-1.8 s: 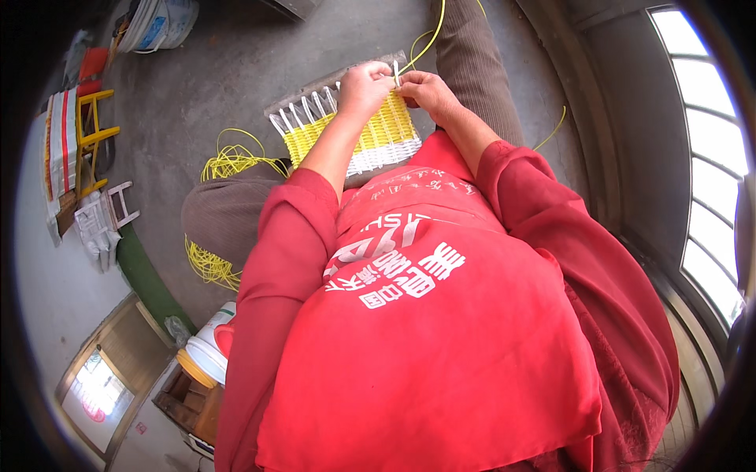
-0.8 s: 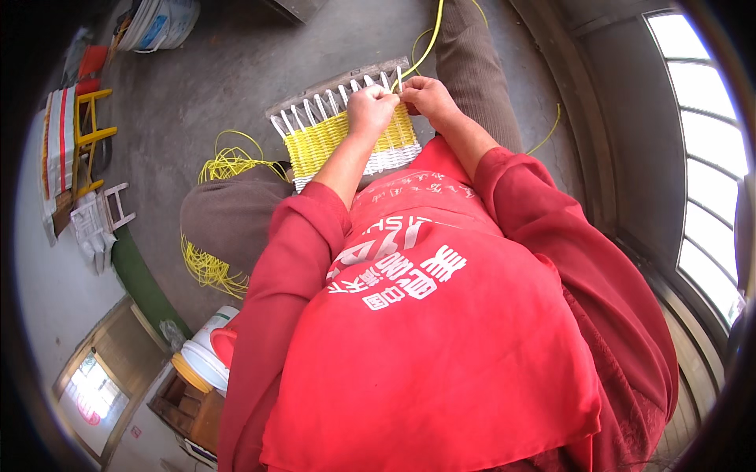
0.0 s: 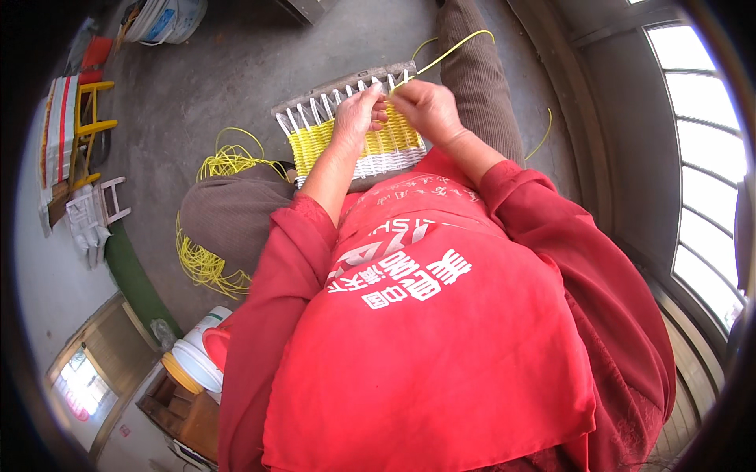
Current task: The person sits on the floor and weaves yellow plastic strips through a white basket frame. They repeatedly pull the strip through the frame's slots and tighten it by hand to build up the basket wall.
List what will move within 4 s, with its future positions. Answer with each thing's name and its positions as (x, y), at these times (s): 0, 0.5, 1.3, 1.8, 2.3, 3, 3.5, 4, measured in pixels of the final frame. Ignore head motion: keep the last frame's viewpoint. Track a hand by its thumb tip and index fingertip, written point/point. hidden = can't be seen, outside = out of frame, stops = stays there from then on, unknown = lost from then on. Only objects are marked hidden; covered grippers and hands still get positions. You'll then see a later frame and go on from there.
yellow and white woven basket frame: (353, 127) (351, 129) (351, 136) (351, 136) (350, 137) (351, 134) (336, 159) (336, 159)
long yellow plastic weaving strip: (435, 61) (408, 85) (322, 84) (261, 168) (188, 177) (178, 209) (209, 126) (274, 216)
left hand: (379, 93)/(385, 98) (397, 152)/(395, 149) (295, 181)/(310, 172) (210, 346)/(225, 325) (147, 315)/(145, 303) (135, 362)/(117, 343) (252, 185)/(238, 160) (88, 276)/(83, 250)
right hand: (394, 99)/(398, 98) (389, 94)/(389, 116) (349, 115)/(346, 145) (372, 51)/(365, 57) (372, 104)/(364, 88) (381, 89)/(380, 84) (133, 132)/(153, 124) outside

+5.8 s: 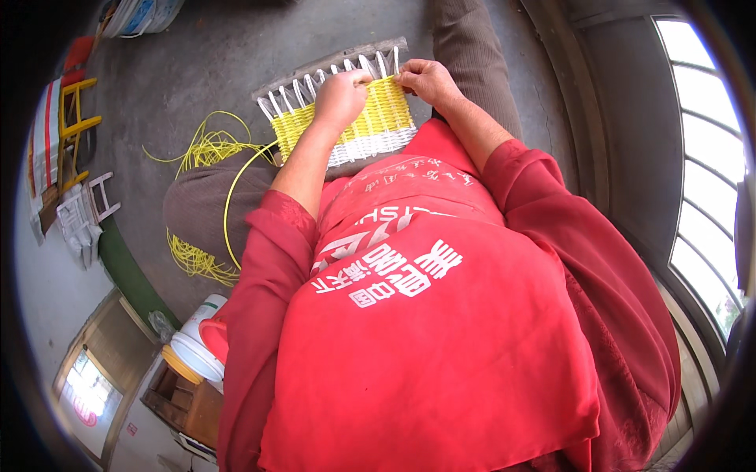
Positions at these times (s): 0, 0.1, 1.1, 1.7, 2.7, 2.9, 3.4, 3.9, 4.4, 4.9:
long yellow plastic weaving strip: (228, 198) (228, 200) (351, 17) (351, 7) (353, 12) (326, 12) outside (367, 2) (399, 16) (306, 93)
right hand: (395, 79)/(397, 78) (397, 79)/(398, 74) (377, 72)/(378, 71) (379, 70)/(381, 68) (382, 80)/(378, 77) stops

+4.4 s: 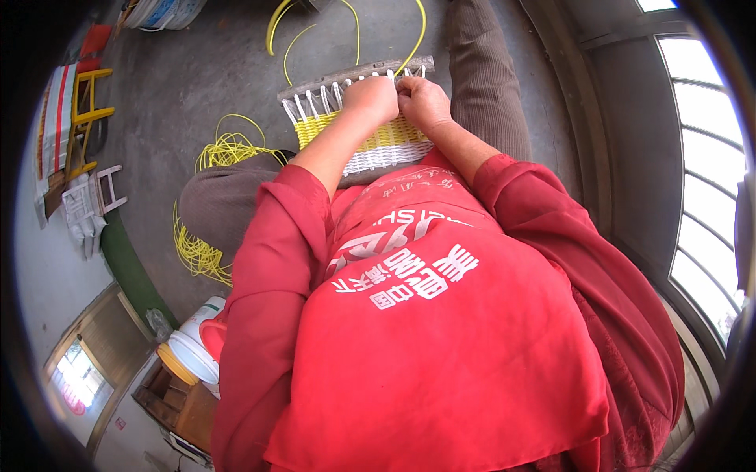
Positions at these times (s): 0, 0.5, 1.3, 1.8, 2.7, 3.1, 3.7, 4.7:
long yellow plastic weaving strip: (421, 33) (331, 100) (350, 169) (334, 236) (246, 93) (258, 99) (255, 107) (243, 187)
left hand: (382, 101)/(379, 102) (279, 168)/(281, 164) (338, 265)/(345, 260) (273, 250)/(274, 235) (368, 102)/(368, 106) (366, 114)/(367, 111) (361, 120)/(361, 117) (140, 345)/(135, 340)

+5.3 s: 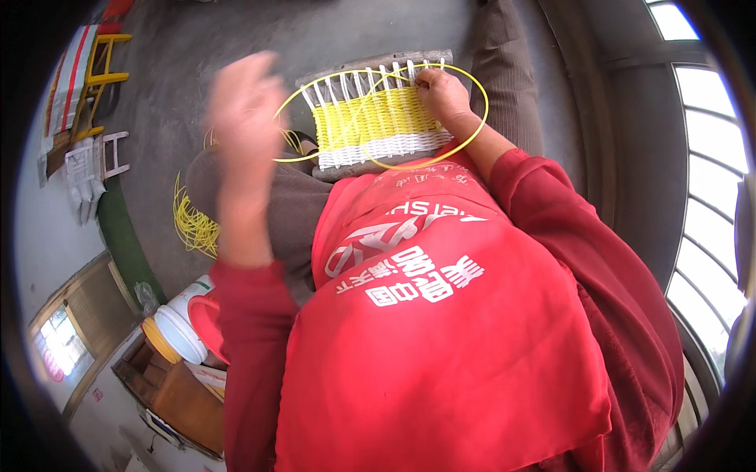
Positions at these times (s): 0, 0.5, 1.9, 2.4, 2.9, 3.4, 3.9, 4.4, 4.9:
long yellow plastic weaving strip: (343, 71) (284, 106) (322, 15) (296, 36) (304, 38) (308, 37) (309, 37) (308, 49) (302, 58)
left hand: (262, 88)/(258, 63) (384, 77)/(384, 76) (378, 87)/(382, 71) (369, 98)/(373, 96) (387, 89)/(399, 78) (398, 87)/(405, 82) (397, 92)/(412, 81) (394, 95)/(405, 84) (387, 94)/(396, 90)

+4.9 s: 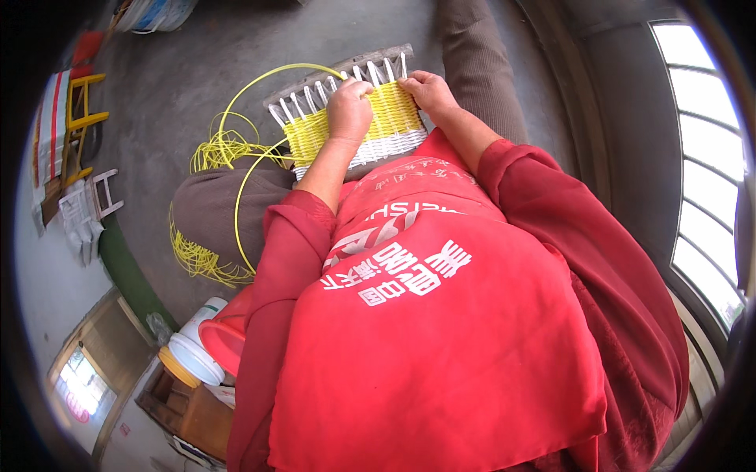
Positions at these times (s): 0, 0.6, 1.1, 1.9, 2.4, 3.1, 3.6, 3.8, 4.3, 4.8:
long yellow plastic weaving strip: (269, 72) (282, 72) (317, 46) (287, 46) (304, 27) (335, 52) (359, 31) (359, 31) (354, 33) (345, 25)
left hand: (359, 95)/(368, 89) (221, 141)/(232, 127) (77, 97)/(79, 73) (351, 82)/(349, 85) (351, 93)/(356, 85) (344, 95)/(344, 96) (346, 94)/(344, 95) (346, 97)/(346, 97) (341, 108)/(343, 105) (352, 111)/(354, 109)
right hand: (399, 80)/(400, 85) (361, 100)/(355, 93) (358, 86)/(359, 82) (362, 86)/(361, 82) (365, 95)/(360, 94) (365, 93)/(361, 92) (369, 91)/(367, 84) (368, 90)/(369, 87) (367, 93)/(364, 92) (350, 99)/(362, 90)

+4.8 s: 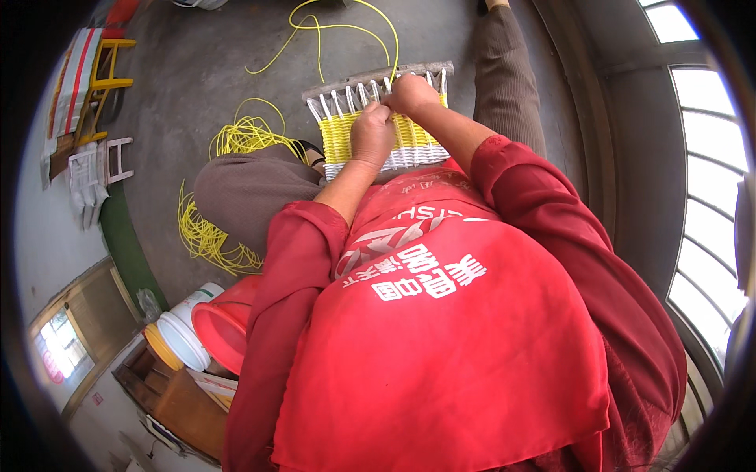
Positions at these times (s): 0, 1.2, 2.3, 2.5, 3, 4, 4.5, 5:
yellow and white woven basket frame: (379, 123) (380, 125) (378, 124) (379, 125) (376, 128) (361, 121) stops
long yellow plastic weaving strip: (392, 33) (398, 38) (376, 19) (411, 160) (344, 197) (152, 189) (189, 202) (212, 210)
left hand: (387, 116)/(389, 115) (386, 116)/(384, 115) (364, 115)/(369, 130) (431, 275)/(429, 270) (375, 150)/(373, 124) (84, 372)/(71, 343) unknown
right hand: (385, 105)/(397, 98) (392, 98)/(390, 109) (383, 160)/(386, 157) (377, 94)/(377, 116) (359, 274)/(359, 276) (392, 115)/(381, 91) (392, 112)/(382, 93) (407, 108)/(402, 85)

